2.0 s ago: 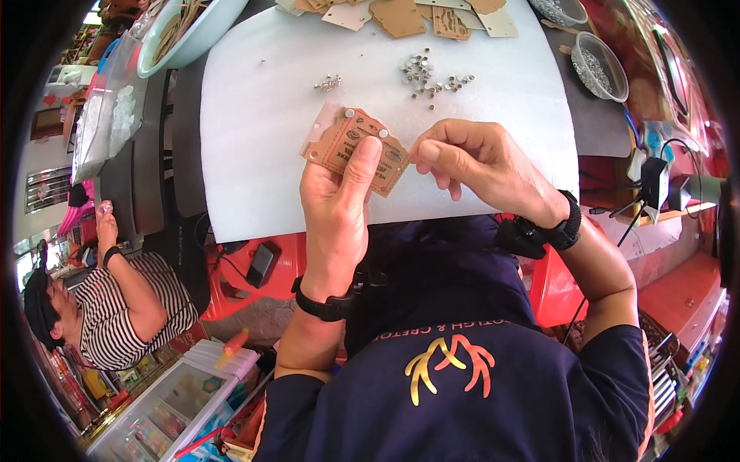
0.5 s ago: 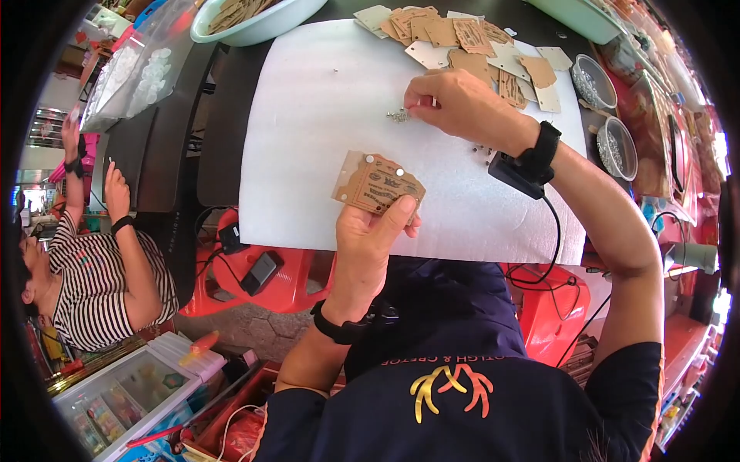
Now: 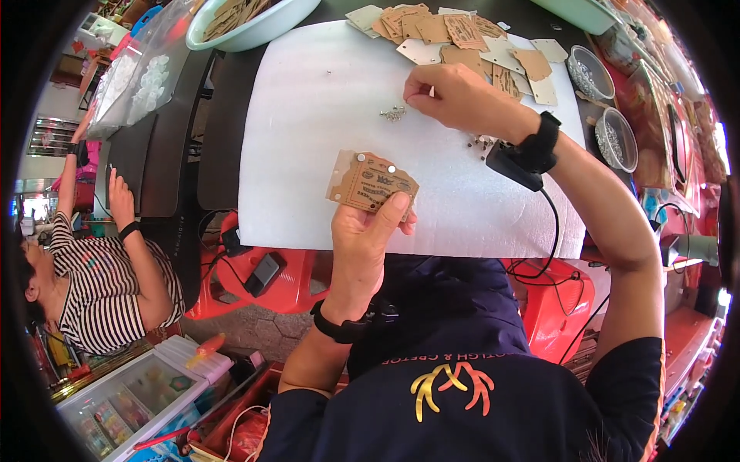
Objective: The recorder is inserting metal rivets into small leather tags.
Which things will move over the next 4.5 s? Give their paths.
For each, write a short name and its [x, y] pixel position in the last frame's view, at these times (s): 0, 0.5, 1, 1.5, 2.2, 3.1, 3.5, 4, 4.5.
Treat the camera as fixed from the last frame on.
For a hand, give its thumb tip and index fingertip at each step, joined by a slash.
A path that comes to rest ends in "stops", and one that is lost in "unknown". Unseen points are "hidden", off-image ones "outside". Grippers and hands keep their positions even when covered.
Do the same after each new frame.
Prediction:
riveted brown tag with translucent backing: [372, 184] [369, 171] [363, 174] [361, 173] [386, 172] [393, 171] [399, 174] [409, 167] [411, 170]
left hand: [402, 197]/[397, 179] [399, 183]/[390, 162] [392, 184]/[382, 159] [392, 183]/[376, 153] [413, 189]/[408, 158] [425, 188]/[406, 149] [427, 186]/[414, 160] [434, 185]/[426, 155] [437, 187]/[427, 157]
right hand: [414, 100]/[416, 97] [455, 166]/[458, 163] [444, 186]/[443, 180] [435, 178]/[439, 174] [437, 184]/[426, 194] [448, 180]/[436, 196] [447, 184]/[448, 191] [498, 120]/[498, 120] [486, 101]/[488, 98]

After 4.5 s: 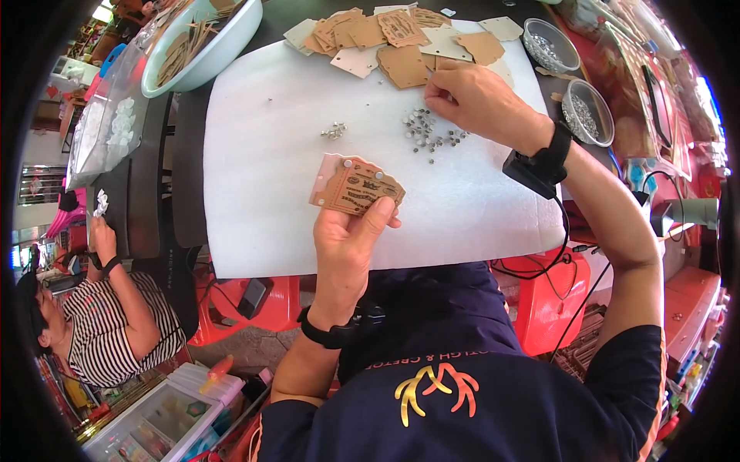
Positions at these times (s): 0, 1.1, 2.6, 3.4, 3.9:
right hand: [436, 97]/[439, 93] [407, 194]/[404, 196] [404, 197]/[410, 192] stops

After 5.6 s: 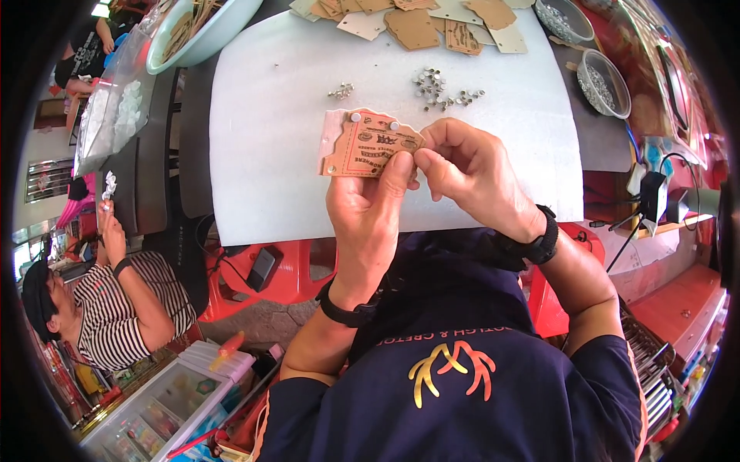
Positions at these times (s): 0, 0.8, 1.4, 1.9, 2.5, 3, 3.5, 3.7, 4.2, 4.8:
riveted brown tag with translucent backing: [370, 144] [434, 139] hidden hidden hidden hidden hidden hidden hidden hidden
brown printed leather tag: [491, 13] [491, 13] [491, 13] [480, 10] [531, 2] [473, 85] [410, 137] [411, 143] [412, 143] [425, 143]
pale translucent backing tag: [508, 38] [508, 38] [508, 38] [508, 38] [508, 38] [508, 38] [508, 38] [501, 28] [516, 55] [463, 120]
left hand: [404, 160]/[385, 120] [417, 161]/[405, 117] unknown
right hand: [418, 159]/[421, 162] [491, 144]/[485, 158] unknown

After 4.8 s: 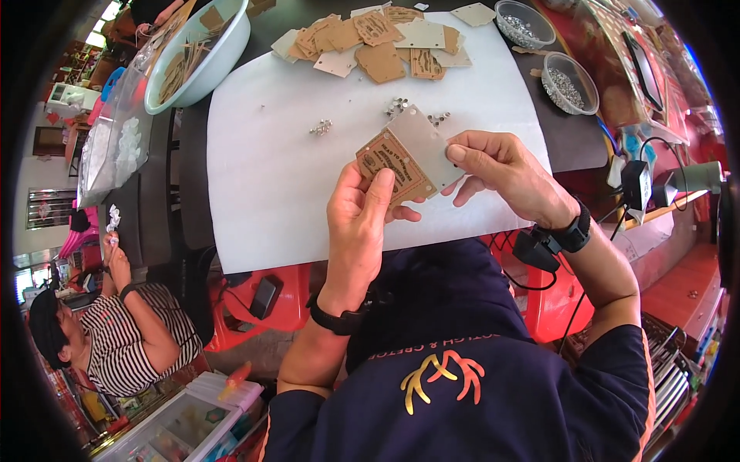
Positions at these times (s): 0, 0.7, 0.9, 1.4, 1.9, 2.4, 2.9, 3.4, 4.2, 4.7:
brown printed leather tag: [394, 169] [381, 168] [382, 169] [382, 164] [430, 118] [383, 166] [393, 186] [395, 172] [397, 189] [403, 179]
pale translucent backing tag: [425, 144] [395, 207] [393, 212] [385, 201] [361, 171] [361, 139] [379, 156] [347, 183] stops
left hand: [386, 169]/[393, 158] [384, 173]/[372, 163] [369, 173]/[371, 164] [350, 165]/[362, 161] [337, 166]/[353, 162] [359, 172]/[370, 166] [375, 178]/[381, 174] [368, 185]/[384, 157] [360, 182]/[397, 161] [355, 178]/[397, 159]
right hand: [454, 146]/[436, 163] [413, 187]/[408, 189] [413, 186]/[406, 187] [437, 159]/[425, 158] [469, 133]/[457, 136] [421, 174]/[419, 156] [427, 179]/[423, 149] [428, 151]/[421, 154] [433, 168]/[422, 172] [444, 156]/[427, 162]

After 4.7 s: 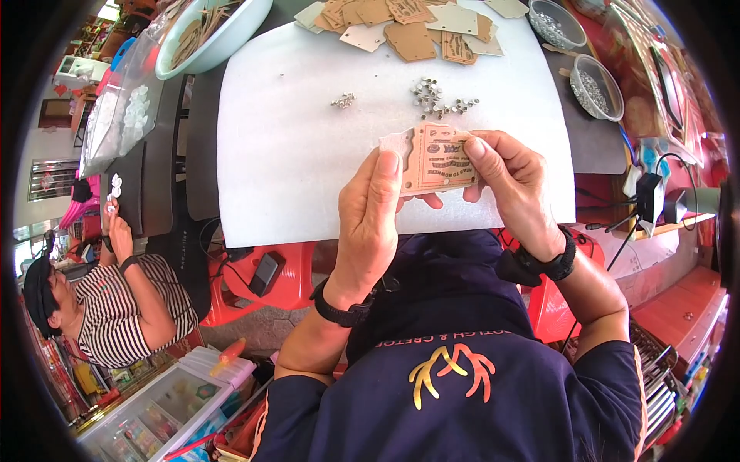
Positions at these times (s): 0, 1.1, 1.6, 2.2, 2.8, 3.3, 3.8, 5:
brown printed leather tag: [439, 158] [424, 165] [411, 169] [365, 182] [366, 182] [365, 180] [387, 178] [406, 186]
pale translucent backing tag: [395, 148] [377, 156] [368, 159] [325, 177] [328, 175] [327, 173] [346, 167] [369, 169]
left hand: [383, 153]/[425, 138] [397, 160]/[421, 139] [383, 163]/[404, 145] [340, 179]/[353, 163] [342, 175]/[359, 166] [341, 173]/[359, 166] [361, 170]/[378, 162] [386, 173]/[397, 167]
right hand: [474, 141]/[454, 145] [451, 154]/[455, 161] [431, 160]/[448, 174] [377, 82]/[384, 80] [352, 86]/[357, 84] [369, 78]/[382, 79] [396, 113]/[405, 110] [399, 131]/[403, 133]

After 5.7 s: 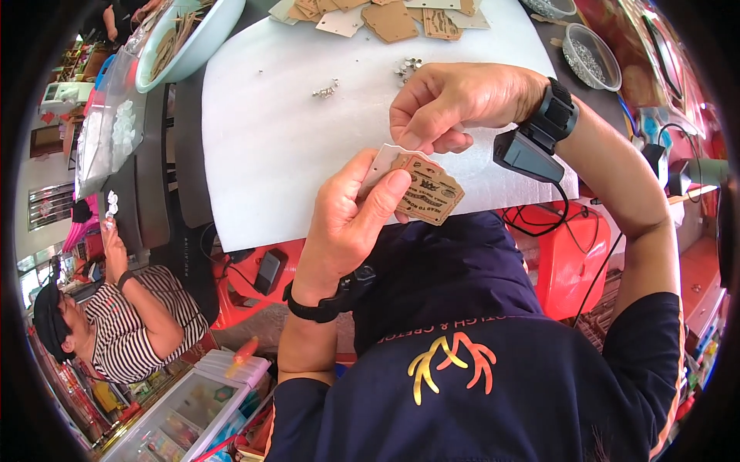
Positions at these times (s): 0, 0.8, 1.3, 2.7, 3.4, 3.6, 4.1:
brown printed leather tag: [424, 188] [419, 188] [423, 185] [425, 184] [423, 180] [419, 182] [418, 175]
left hand: [403, 173]/[415, 163] [403, 172]/[408, 169] [406, 168]/[409, 165] [415, 163]/[401, 163] [410, 160]/[399, 153] [408, 161]/[397, 147] [406, 158]/[394, 147]
right hand: [409, 148]/[421, 156] [417, 155]/[419, 157] [420, 163]/[416, 149] [422, 135]/[421, 156] [421, 129]/[419, 153] [420, 155]/[419, 152] [422, 153]/[415, 146]

